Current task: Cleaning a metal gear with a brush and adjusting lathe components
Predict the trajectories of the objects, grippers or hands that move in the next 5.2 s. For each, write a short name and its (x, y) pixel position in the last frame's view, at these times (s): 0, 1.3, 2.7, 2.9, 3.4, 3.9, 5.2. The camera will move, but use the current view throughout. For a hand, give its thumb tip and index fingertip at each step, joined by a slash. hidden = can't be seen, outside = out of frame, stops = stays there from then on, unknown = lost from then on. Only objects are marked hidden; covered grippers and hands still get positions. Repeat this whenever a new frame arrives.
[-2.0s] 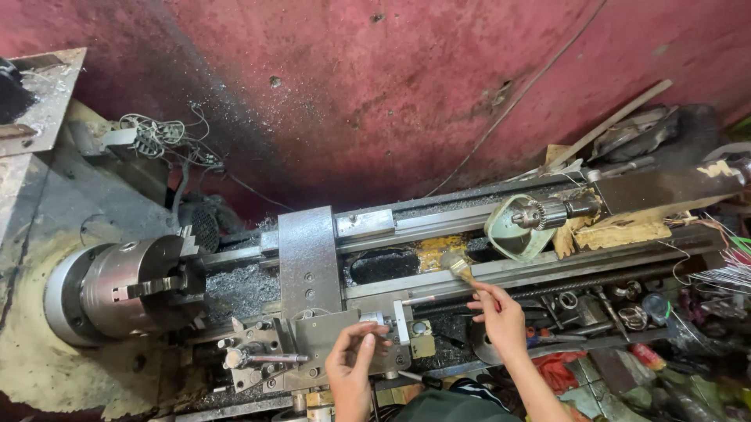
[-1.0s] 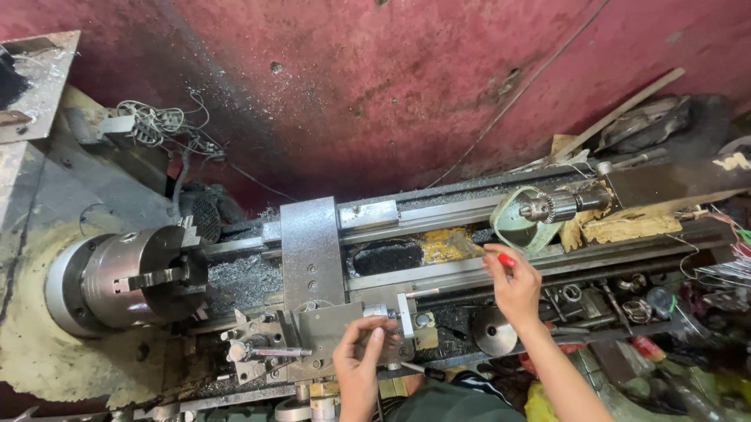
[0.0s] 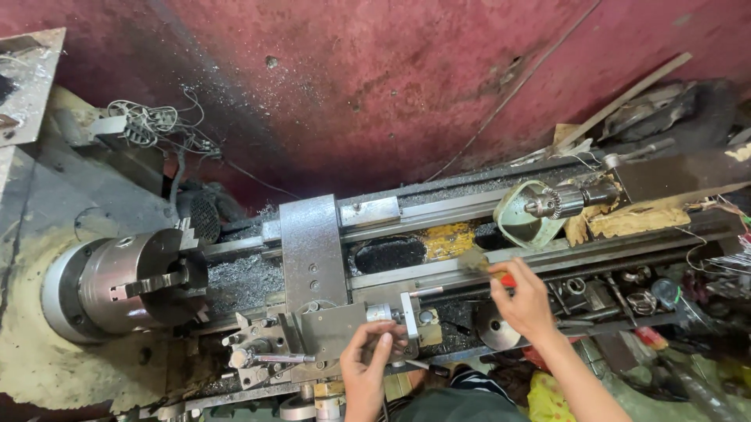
red-tipped paintbrush: (489, 270) (538, 239) (555, 230) (549, 231) (554, 227) stops
left hand: (388, 334)/(394, 327) (405, 315)/(411, 307) (409, 311)/(416, 305) (408, 311)/(415, 305) (407, 313)/(413, 306) (409, 316)/(415, 309) (411, 317)/(418, 309)
right hand: (494, 280)/(491, 274) (540, 249)/(544, 244) (564, 238)/(560, 231) (559, 241)/(554, 236) (565, 236)/(560, 234) (574, 233)/(573, 225) (572, 238)/(570, 232)

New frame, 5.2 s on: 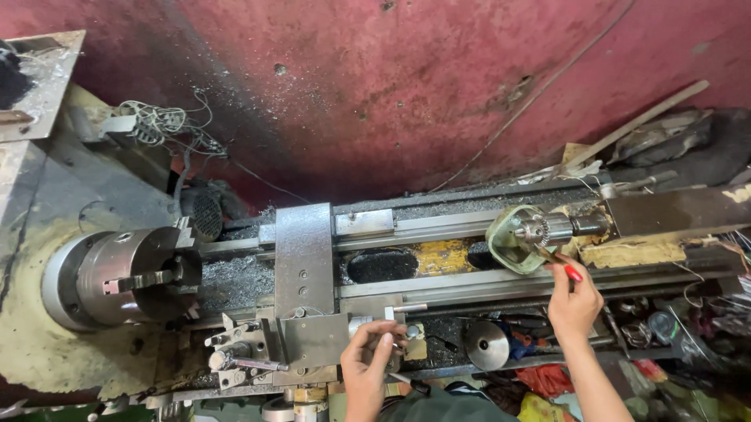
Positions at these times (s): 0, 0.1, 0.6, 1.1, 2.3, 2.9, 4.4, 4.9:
red-tipped paintbrush: (548, 256) (548, 254) (552, 255) (544, 256) (459, 250) (348, 241) (447, 215) (414, 227)
left hand: (388, 334)/(396, 327) (390, 335)/(396, 328) (383, 337)/(390, 329) (364, 364)/(370, 347) (268, 368)/(260, 349) stops
right hand: (561, 267)/(559, 260) (561, 266)/(555, 263) (561, 265)/(561, 256) (549, 265)/(548, 267) (468, 250)/(467, 248) (351, 248)/(350, 241) (446, 212)/(451, 210) (416, 225)/(419, 226)

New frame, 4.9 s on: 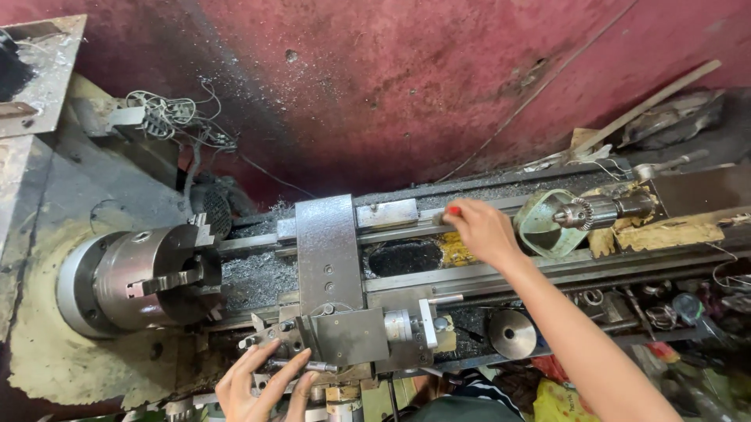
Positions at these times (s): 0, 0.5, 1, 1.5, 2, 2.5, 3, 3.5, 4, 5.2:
red-tipped paintbrush: (445, 216) (475, 203) (486, 203) (450, 212) (469, 212) (434, 239) (469, 259) (470, 264) (463, 269) (552, 281)
right hand: (447, 213)/(448, 215) (479, 194)/(484, 204) (490, 196)/(490, 199) (454, 210)/(453, 209) (477, 207)/(474, 209) (446, 231)/(441, 237) (473, 252)/(472, 254) (471, 257)/(469, 254) (470, 265)/(465, 263) (568, 281)/(561, 278)

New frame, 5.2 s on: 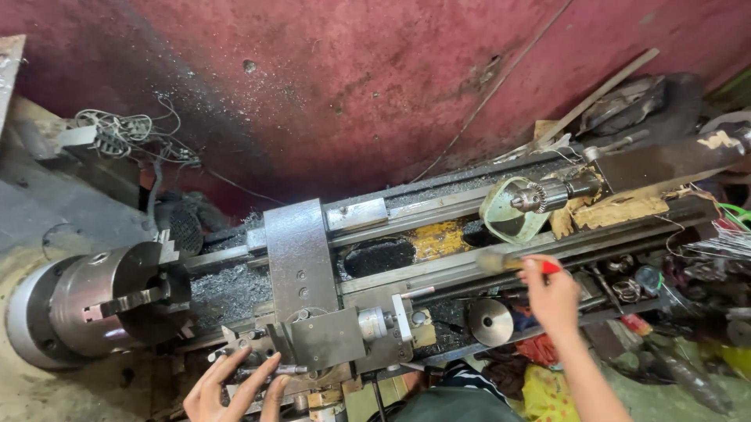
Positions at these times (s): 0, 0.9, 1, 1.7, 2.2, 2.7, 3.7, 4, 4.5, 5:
red-tipped paintbrush: (516, 264) (521, 291) (571, 282) (499, 299) (624, 265) (506, 295) (519, 286) (559, 277) (524, 289) (580, 275)
left hand: (281, 370)/(274, 351) (280, 370)/(269, 351) (280, 372)/(268, 352) (275, 371)/(264, 354) (259, 372)/(253, 353) (254, 374)/(247, 360) (262, 374)/(254, 358) (266, 368)/(258, 355) (259, 374)/(251, 356) (252, 370)/(247, 357)
right hand: (530, 262)/(525, 260) (532, 300)/(528, 289) (586, 293)/(582, 284) (508, 312)/(501, 299) (632, 275)/(630, 266) (508, 311)/(506, 297) (525, 300)/(519, 287) (567, 288)/(562, 276) (528, 302)/(524, 291) (591, 282)/(586, 276)

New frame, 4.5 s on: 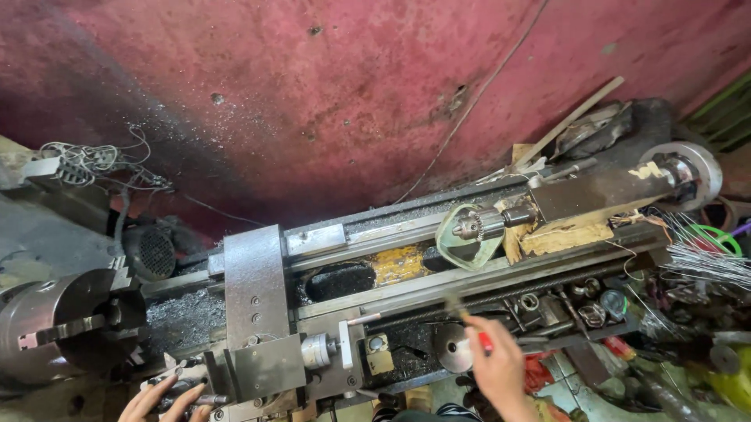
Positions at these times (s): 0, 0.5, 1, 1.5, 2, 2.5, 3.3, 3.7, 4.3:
red-tipped paintbrush: (467, 319) (524, 306) (512, 313) (513, 312) (557, 296) (426, 337) (482, 320) (564, 294) (466, 308)
right hand: (469, 332)/(467, 321) (534, 312)/(530, 307) (519, 318)/(516, 311) (520, 320)/(517, 309) (557, 307)/(558, 301) (424, 354)/(423, 343) (491, 332)/(488, 317) (569, 304)/(570, 296) (470, 328)/(456, 313)

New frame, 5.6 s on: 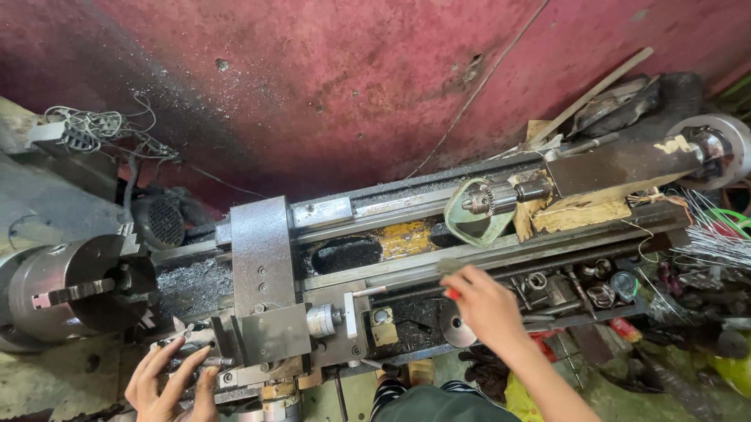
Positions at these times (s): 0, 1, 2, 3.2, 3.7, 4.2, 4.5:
red-tipped paintbrush: (451, 278) (402, 267) (401, 277) (454, 273) (370, 254) (430, 264) (440, 259)
right hand: (453, 296)/(442, 284) (410, 269)/(405, 262) (404, 284)/(400, 276) (456, 284)/(450, 269) (380, 254)/(373, 250) (436, 267)/(432, 262) (449, 265)/(443, 257)

